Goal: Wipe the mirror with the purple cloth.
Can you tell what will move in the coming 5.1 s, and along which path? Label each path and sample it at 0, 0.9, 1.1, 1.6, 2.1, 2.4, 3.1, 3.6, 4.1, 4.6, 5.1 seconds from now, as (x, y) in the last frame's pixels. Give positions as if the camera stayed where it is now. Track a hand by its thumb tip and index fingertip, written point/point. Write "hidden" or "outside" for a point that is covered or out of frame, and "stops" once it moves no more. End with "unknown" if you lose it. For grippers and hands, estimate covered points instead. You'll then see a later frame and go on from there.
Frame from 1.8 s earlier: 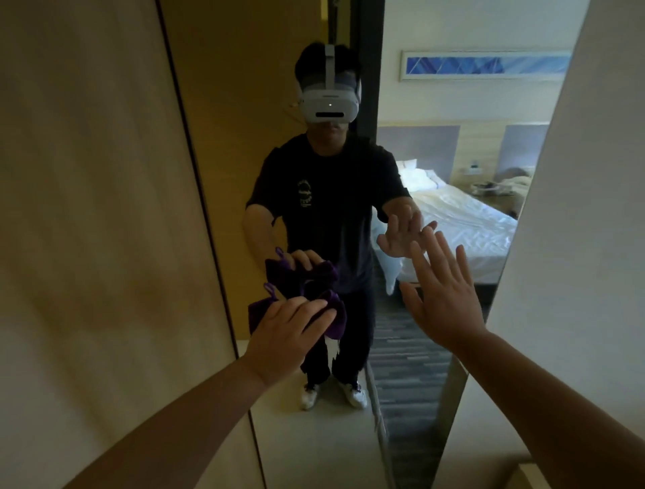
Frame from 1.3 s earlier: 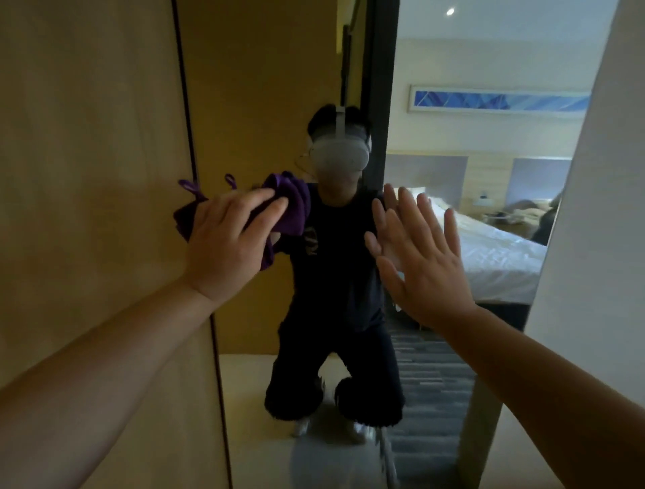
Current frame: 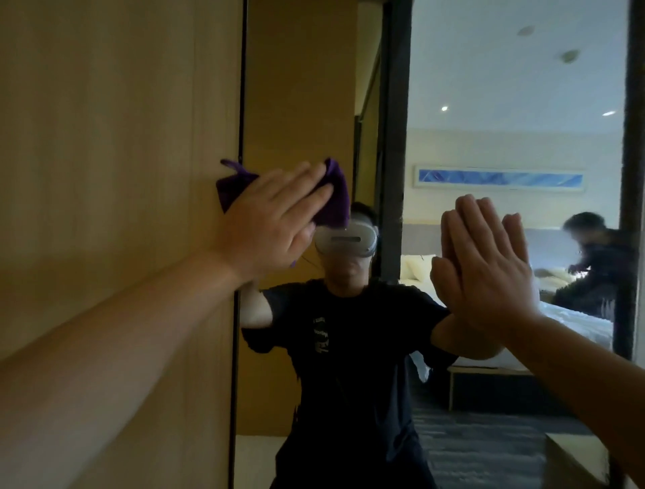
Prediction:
purple cloth: (285, 199) (310, 225) (362, 92) (361, 220) (349, 350) (382, 280) (420, 249) (414, 402) (490, 118) (501, 222) (495, 348)
left hand: (311, 215)/(323, 183) (338, 235)/(345, 203) (389, 96)/(396, 60) (389, 243)/(404, 209) (372, 371)/(396, 343) (398, 281)/(420, 260) (451, 274)/(462, 237) (444, 425)/(461, 406) (513, 124)/(521, 88) (532, 242)/(547, 208) (520, 369)/(539, 347)
right hand: (441, 254)/(456, 210) (490, 246)/(504, 203) (492, 244)/(506, 203) (490, 249)/(505, 204) (529, 242)/(552, 196) (530, 243)/(549, 200) (536, 242)/(547, 201) (595, 231)/(607, 191) (598, 241)/(608, 201) (621, 239)/(628, 198) outside

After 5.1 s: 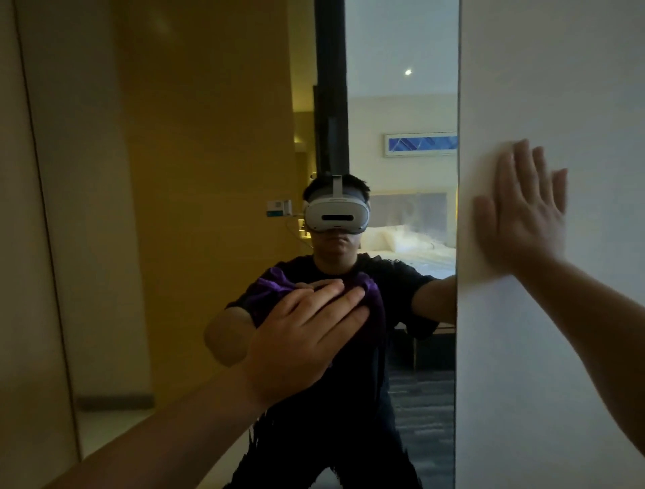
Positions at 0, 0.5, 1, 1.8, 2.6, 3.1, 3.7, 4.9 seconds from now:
purple cloth: (319, 307) (360, 20) (407, 210) (340, 382) (83, 281) (118, 459) (119, 483) outside
left hand: (339, 324)/(362, 301) (380, 39)/(375, 15) (436, 237)/(455, 199) (354, 392)/(381, 371) (117, 285)/(112, 261) (137, 481)/(159, 451) (143, 481)/(165, 458) outside
right hand: (483, 194)/(512, 150) (481, 194)/(509, 151) (485, 194)/(509, 154) (456, 217)/(484, 176) (268, 379)/(280, 331) (266, 381)/(280, 332) (292, 378)/(297, 328) (340, 353)/(352, 304)

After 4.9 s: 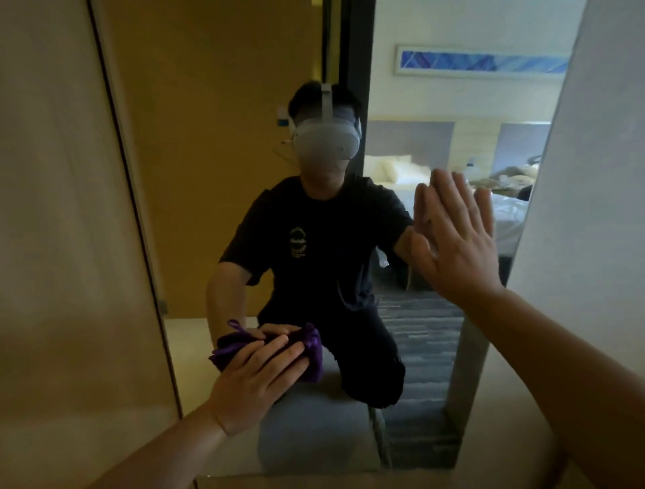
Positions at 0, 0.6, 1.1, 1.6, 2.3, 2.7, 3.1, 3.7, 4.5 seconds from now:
purple cloth: (268, 354) (354, 108) (347, 288) (334, 344) (422, 193) (383, 328) (418, 281) (469, 251) (408, 388)
left hand: (285, 367)/(307, 350) (371, 119)/(390, 91) (366, 308)/(386, 281) (352, 355)/(369, 342) (447, 216)/(464, 180) (400, 345)/(423, 324) (443, 288)/(459, 276) (494, 273)/(514, 248) (425, 406)/(442, 391)
right hand: (415, 226)/(431, 180) (436, 228)/(456, 183) (449, 223)/(457, 186) (492, 228)/(507, 185) (504, 227)/(512, 191) (535, 225)/(554, 192) (531, 228)/(553, 194) (532, 228)/(555, 197) (529, 254)/(546, 215)

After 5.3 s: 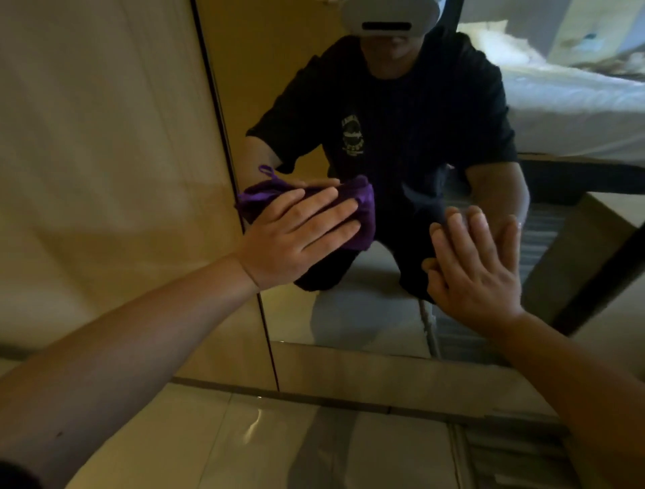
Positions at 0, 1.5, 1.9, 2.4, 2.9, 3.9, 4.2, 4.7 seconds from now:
purple cloth: (306, 215) (388, 214) (362, 332) (343, 361) (483, 193) (460, 302) (545, 200) (452, 352)
left hand: (330, 223)/(355, 210) (410, 226)/(441, 214) (367, 344)/(394, 339) (351, 359)/(368, 351) (504, 210)/(534, 192) (477, 310)/(504, 299) (573, 213)/(605, 196) (458, 361)/(484, 356)
right hand: (434, 263)/(437, 222) (510, 261)/(529, 211) (503, 252)/(534, 212) (520, 257)/(532, 215) (587, 232)/(625, 192) (631, 236)/outside outside outside

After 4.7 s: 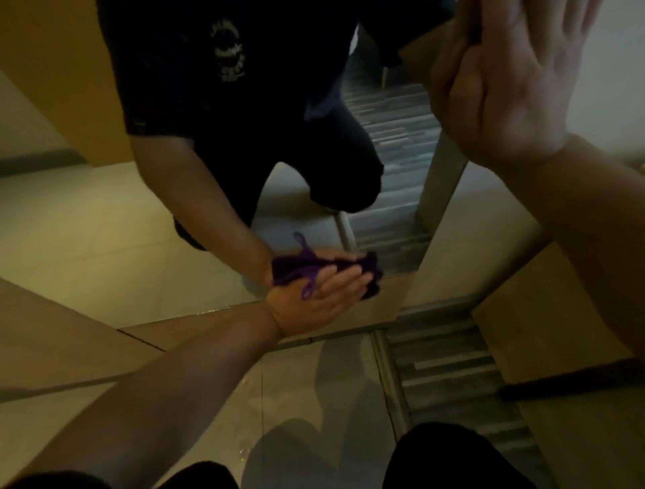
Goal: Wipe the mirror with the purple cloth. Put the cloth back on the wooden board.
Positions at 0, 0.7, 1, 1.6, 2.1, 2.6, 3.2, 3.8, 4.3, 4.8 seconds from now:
purple cloth: (326, 279) (340, 230) (432, 68) (366, 282) (299, 335) hidden hidden hidden hidden hidden
left hand: (334, 286)/(359, 274) (361, 232)/(384, 215) (476, 101)/(510, 66) (370, 299)/(382, 293) (291, 338)/(321, 315) unknown
right hand: (477, 39)/outside (485, 181)/(507, 120) (480, 161)/(520, 107) (478, 158)/(523, 105) (483, 182)/(514, 119) unknown

